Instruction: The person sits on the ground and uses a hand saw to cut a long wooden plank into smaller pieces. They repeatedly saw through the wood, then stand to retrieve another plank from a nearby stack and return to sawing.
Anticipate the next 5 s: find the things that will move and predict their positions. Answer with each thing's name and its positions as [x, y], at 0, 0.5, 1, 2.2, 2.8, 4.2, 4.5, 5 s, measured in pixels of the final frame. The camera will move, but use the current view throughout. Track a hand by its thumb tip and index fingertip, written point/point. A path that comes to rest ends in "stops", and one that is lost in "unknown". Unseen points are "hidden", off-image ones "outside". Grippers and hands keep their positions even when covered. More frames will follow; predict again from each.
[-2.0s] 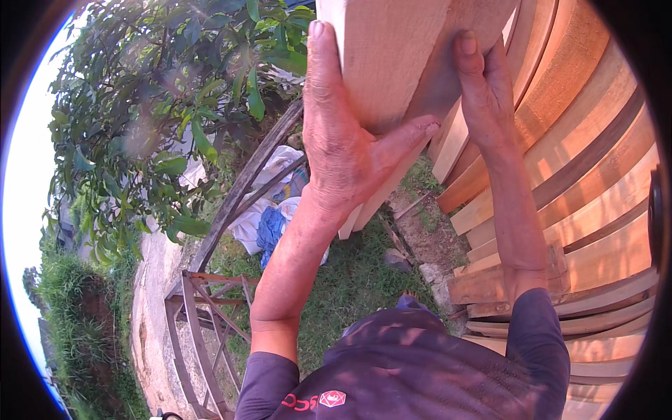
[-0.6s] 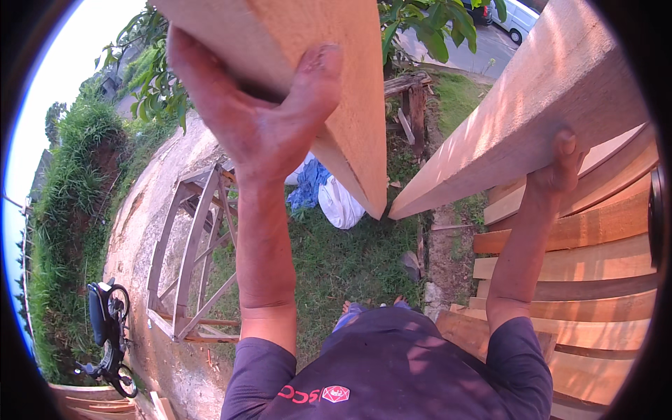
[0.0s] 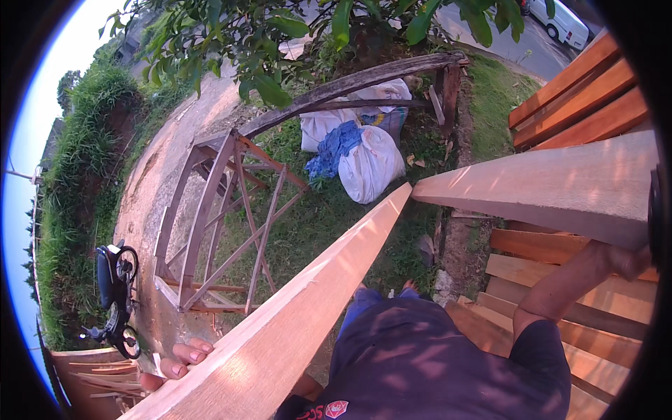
long pale wooden plank: [278, 331] [228, 346] [200, 128] [235, 313] [202, 390] [118, 353] [129, 373] outside
long pale wooden plank: [556, 189] [543, 198] [425, 94] [282, 329] outside [144, 376] [151, 393] outside
left hand: [140, 379]/[173, 376] [131, 365]/[140, 339] [109, 126]/[75, 111] [133, 369]/[125, 325] [176, 385]/[157, 353] [167, 419]/[157, 400] outside/[161, 411] outside

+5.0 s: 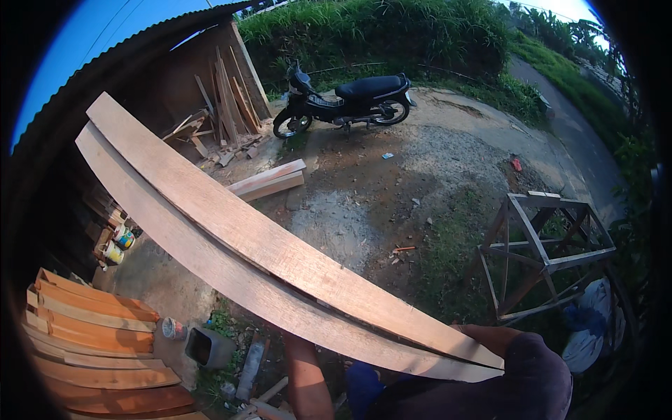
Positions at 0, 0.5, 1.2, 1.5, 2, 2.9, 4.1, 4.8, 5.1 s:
long pale wooden plank: [273, 250] [228, 194] [154, 224] [141, 229] [130, 225] [141, 218] [172, 248] hidden hidden
long pale wooden plank: [252, 286] [213, 224] [148, 247] [136, 248] [121, 238] [132, 225] [166, 250] [185, 240] [184, 234]
left hand: [259, 305]/[276, 281] [195, 250]/[212, 233] [146, 247]/[149, 238] [134, 240]/[138, 231] [126, 215]/[130, 206] [144, 213]/[150, 207] [157, 250]/[164, 249] [173, 239]/[178, 237] [170, 235]/[177, 233]
right hand: [384, 338]/[386, 341] [304, 294]/[313, 300] [225, 246]/[233, 252] [198, 239]/[205, 243] [190, 225]/[196, 230] [178, 209]/[182, 216] [184, 240]/[189, 246] [199, 233]/[203, 239] [199, 228]/[201, 225]

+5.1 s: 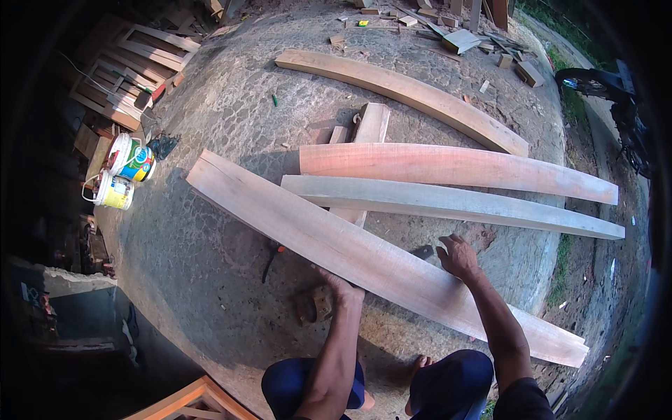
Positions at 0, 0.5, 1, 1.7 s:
long pale wooden plank: [378, 262] [388, 241] [385, 211] [391, 218]
greyish wooden beam: [462, 204] [457, 167] [467, 157] [467, 157]
left hand: [312, 259]/[334, 240] [344, 239]/[356, 234] [383, 216]/[371, 220] [276, 244]/[264, 227]
right hand: [437, 251]/[439, 238] [454, 178]/[456, 142] [431, 274]/[439, 236] [431, 283]/[439, 247]

